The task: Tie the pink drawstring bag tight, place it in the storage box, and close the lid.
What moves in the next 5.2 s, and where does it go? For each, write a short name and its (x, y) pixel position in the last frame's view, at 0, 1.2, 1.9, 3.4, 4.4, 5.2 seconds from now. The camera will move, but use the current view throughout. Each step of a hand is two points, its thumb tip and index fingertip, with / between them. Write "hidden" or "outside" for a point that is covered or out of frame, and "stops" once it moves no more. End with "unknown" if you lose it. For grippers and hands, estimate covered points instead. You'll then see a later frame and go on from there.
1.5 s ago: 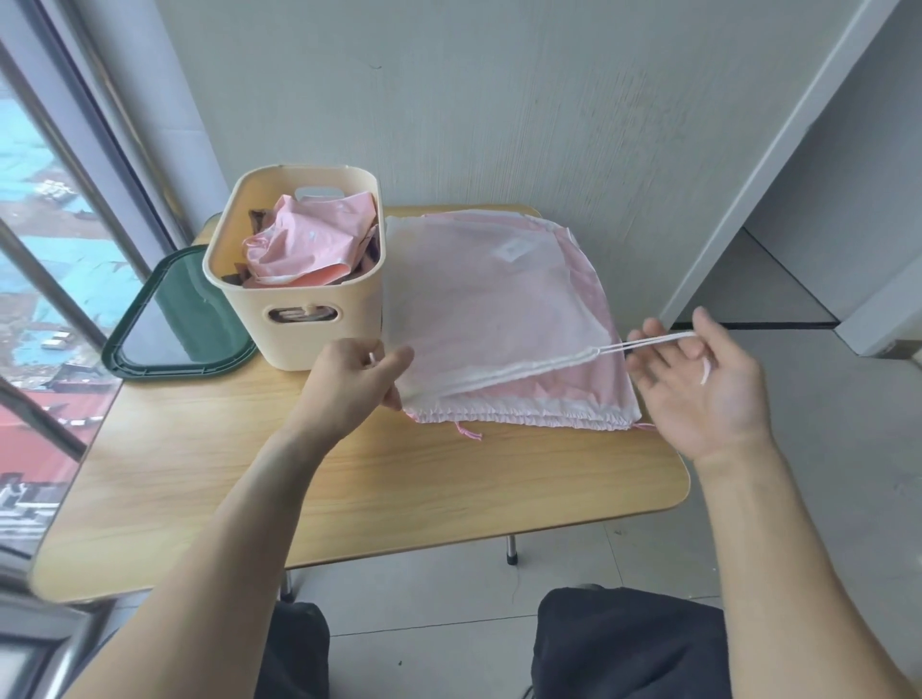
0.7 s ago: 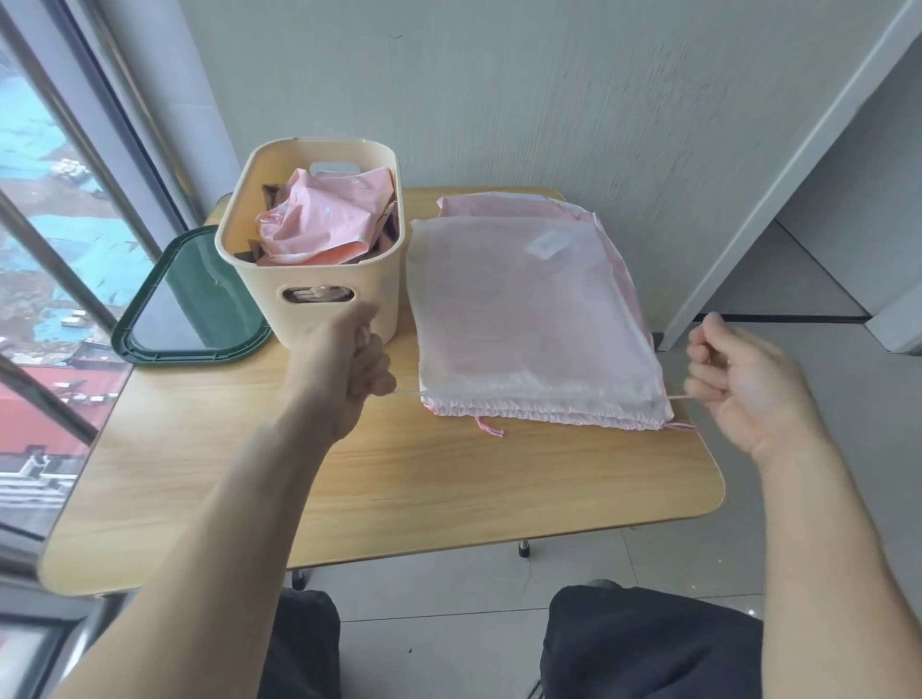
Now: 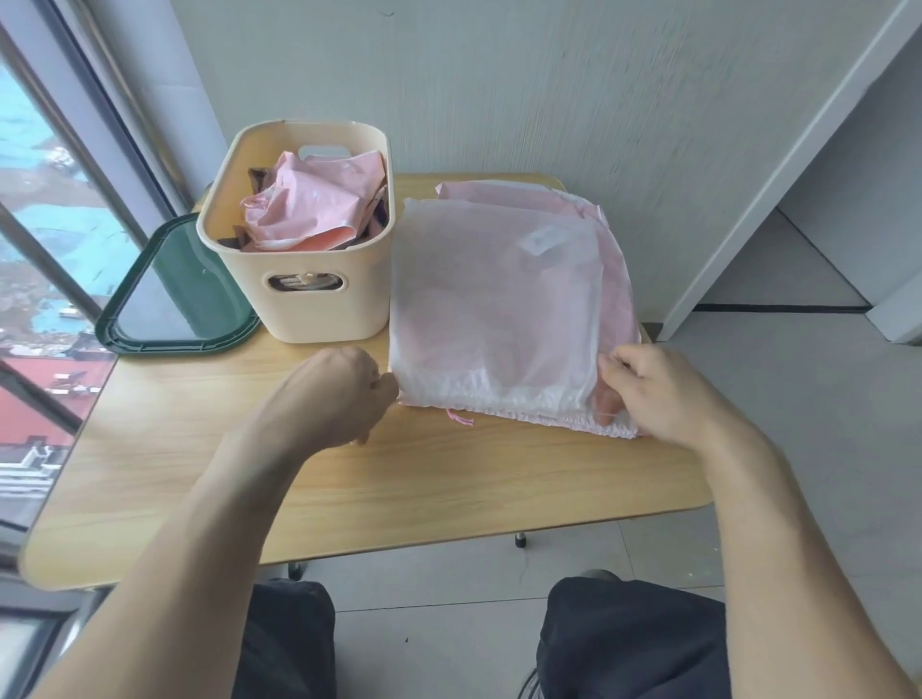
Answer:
translucent white drawstring bag: (496, 306) (511, 282) (518, 319) (509, 348) (497, 344) (493, 331)
left hand: (383, 372)/(349, 408) (380, 320)/(336, 329) (383, 320)/(339, 327) (465, 326)/(469, 355) (468, 416)/(412, 450) (485, 391)/(433, 445)
right hand: (601, 357)/(617, 398) (656, 308)/(674, 336) (573, 377)/(635, 404) (497, 407)/(557, 427) (512, 373)/(527, 407) (508, 349)/(518, 374)

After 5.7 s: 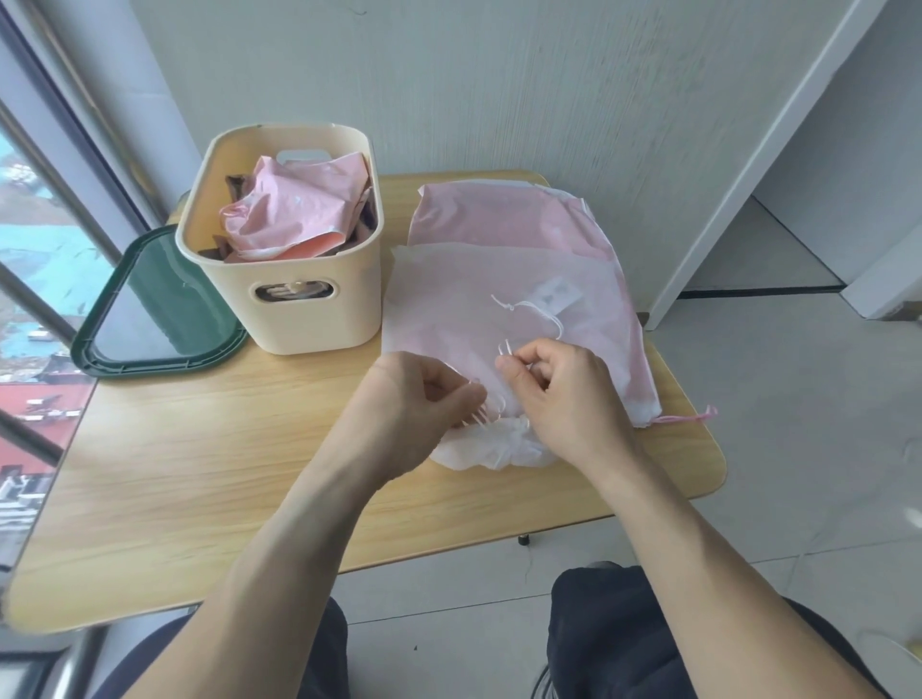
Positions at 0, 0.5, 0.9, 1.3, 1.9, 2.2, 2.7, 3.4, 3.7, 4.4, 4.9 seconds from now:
translucent white drawstring bag: (493, 329) (513, 316) (516, 301) (506, 317) (505, 324) (502, 326) (501, 322) (498, 339) (502, 335) (500, 358) (506, 343)
left hand: (480, 387)/(478, 406) (490, 329)/(478, 306) (505, 347)/(502, 319) (492, 352)/(468, 360) (523, 405)/(503, 410) (522, 417)/(471, 439) (510, 396)/(509, 388) (490, 430)/(471, 435) (484, 399)/(463, 415) (442, 383)/(437, 418) (480, 386)/(466, 415)
right hand: (503, 356)/(514, 383) (485, 376)/(503, 369) (497, 399)/(467, 385) (483, 378)/(479, 391) (491, 364)/(488, 385) (496, 362)/(496, 384) (510, 356)/(496, 375) (478, 404)/(500, 385) (482, 414)/(497, 408) (640, 297)/(638, 309) (493, 395)/(476, 395)

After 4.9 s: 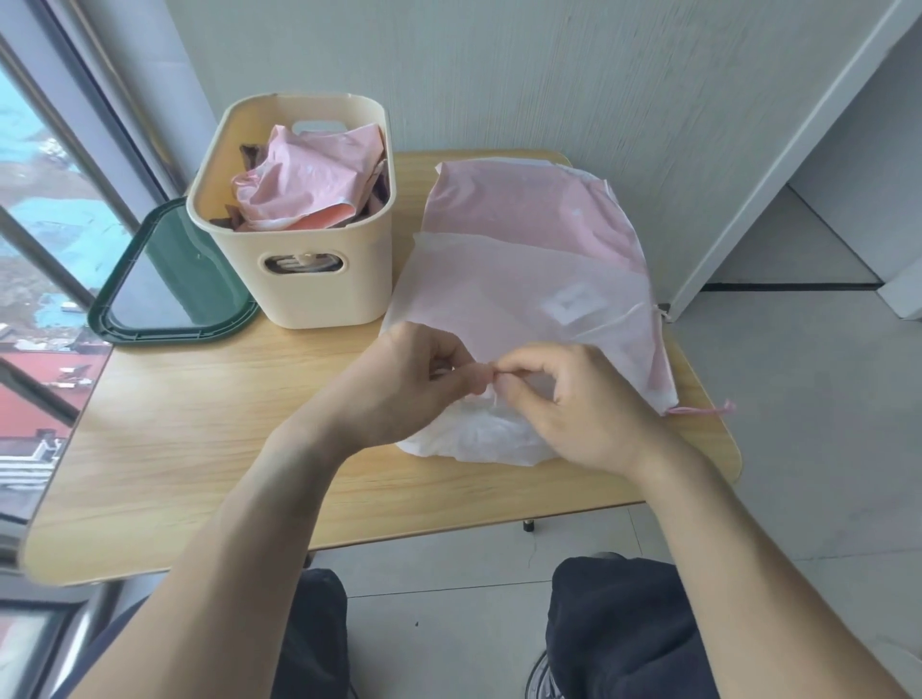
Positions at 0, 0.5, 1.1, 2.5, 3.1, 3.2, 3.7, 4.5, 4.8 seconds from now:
translucent white drawstring bag: (516, 324) (515, 319) (519, 321) (514, 318) (507, 317) (504, 318) (504, 310) (517, 304) (515, 305)
left hand: (487, 368)/(472, 396) (449, 336)/(414, 365) (479, 324)/(469, 399) (512, 373)/(496, 412) (505, 364)/(496, 398) (503, 373)/(494, 399) (496, 397)/(487, 425) (488, 342)/(473, 366) (485, 339)/(465, 358)
right hand: (500, 377)/(483, 376) (536, 364)/(547, 376) (484, 415)/(513, 421) (516, 394)/(520, 388) (511, 388)/(517, 389) (515, 386)/(521, 385) (499, 354)/(510, 365) (484, 390)/(495, 390) (487, 370)/(499, 380)

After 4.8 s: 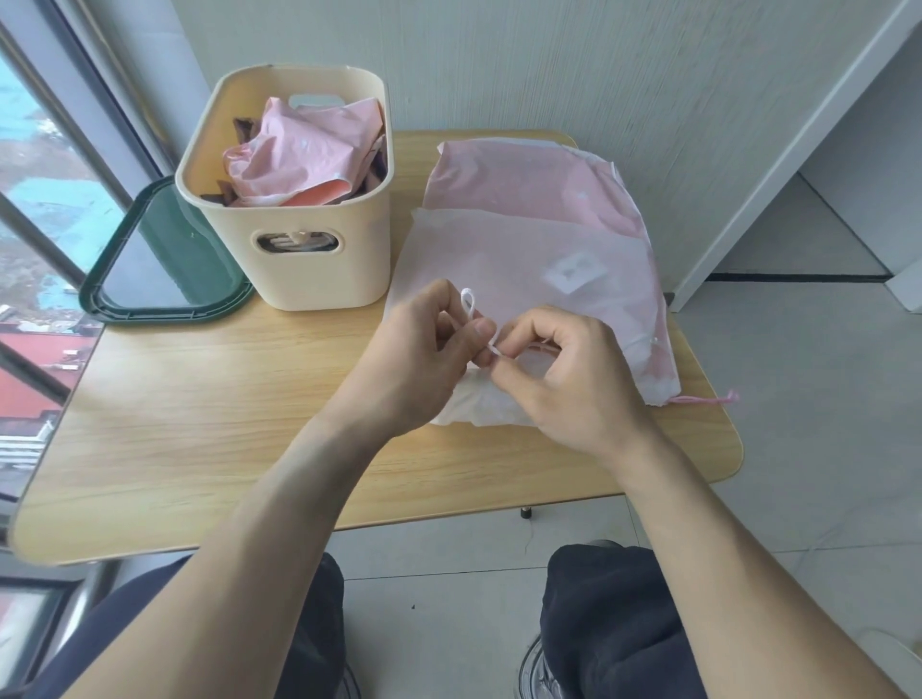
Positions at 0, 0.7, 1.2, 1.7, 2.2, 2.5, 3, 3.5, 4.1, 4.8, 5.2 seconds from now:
translucent white drawstring bag: (516, 288) (513, 293) (510, 293) (507, 290) (509, 295) (513, 303) (521, 309) (515, 310) (517, 301) (509, 284) (514, 297)
left hand: (484, 323)/(464, 342) (477, 321)/(471, 344) (478, 319)/(467, 349) (467, 322)/(454, 351) (465, 305)/(451, 340) (447, 299)/(459, 339) (453, 306)/(436, 336) (436, 371)/(424, 373) (410, 295)/(406, 316) (431, 299)/(422, 337) (409, 292)/(401, 313)
right hand: (486, 355)/(498, 366) (485, 364)/(496, 367) (470, 363)/(489, 365) (479, 386)/(491, 393) (509, 369)/(525, 380) (498, 424)/(522, 425) (542, 452)/(536, 449) (585, 344)/(593, 365) (533, 395)/(552, 419) (567, 305)/(547, 344) (514, 349)/(523, 375)

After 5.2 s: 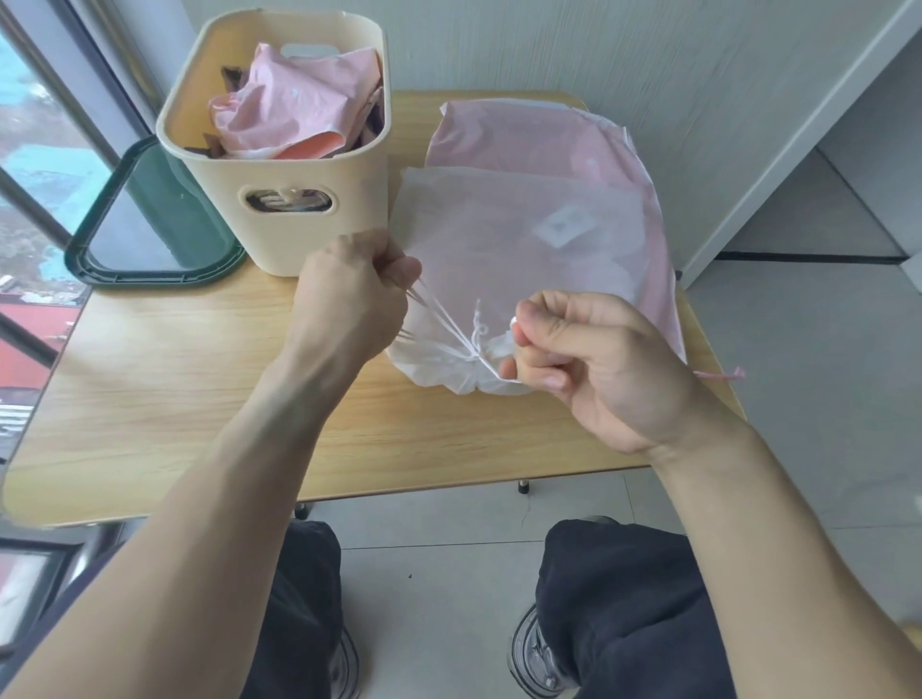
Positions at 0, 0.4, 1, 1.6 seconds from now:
translucent white drawstring bag: (516, 262) (515, 270) (517, 283) (526, 298)
left hand: (406, 257)/(398, 280) (499, 336)/(465, 328) (447, 212)/(422, 234) (448, 293)/(404, 237)
right hand: (514, 316)/(523, 344) (571, 272)/(558, 250) (599, 294)/(633, 330) (581, 314)/(628, 266)

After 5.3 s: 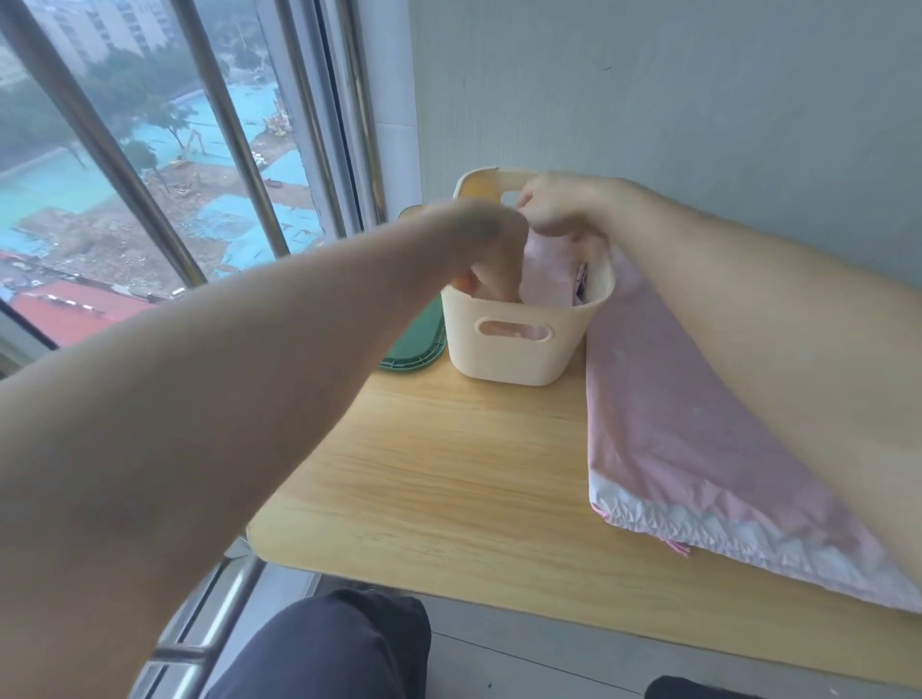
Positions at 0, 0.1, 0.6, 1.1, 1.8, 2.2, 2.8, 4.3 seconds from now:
translucent white drawstring bag: (547, 268) (542, 270) (540, 260) (537, 263) (533, 250) stops
pink drawstring bag: (684, 418) (684, 418) (684, 418) (684, 418) (684, 418) (790, 398) (781, 395) (732, 393)
left hand: (519, 322)/(485, 282) (534, 273)/(497, 259) (489, 270)/(488, 263) (484, 242)/(495, 249) (670, 487)/(604, 451) (709, 492)/(656, 451) (625, 396)/(628, 380) (667, 428)/(606, 467)
right hand: (525, 221)/(523, 225) (546, 205)/(538, 207) (570, 268)/(561, 241) (568, 284)/(552, 268) (695, 516)/(709, 473) (693, 489)/(695, 481) (718, 498)/(694, 482) (752, 512)/(689, 457)

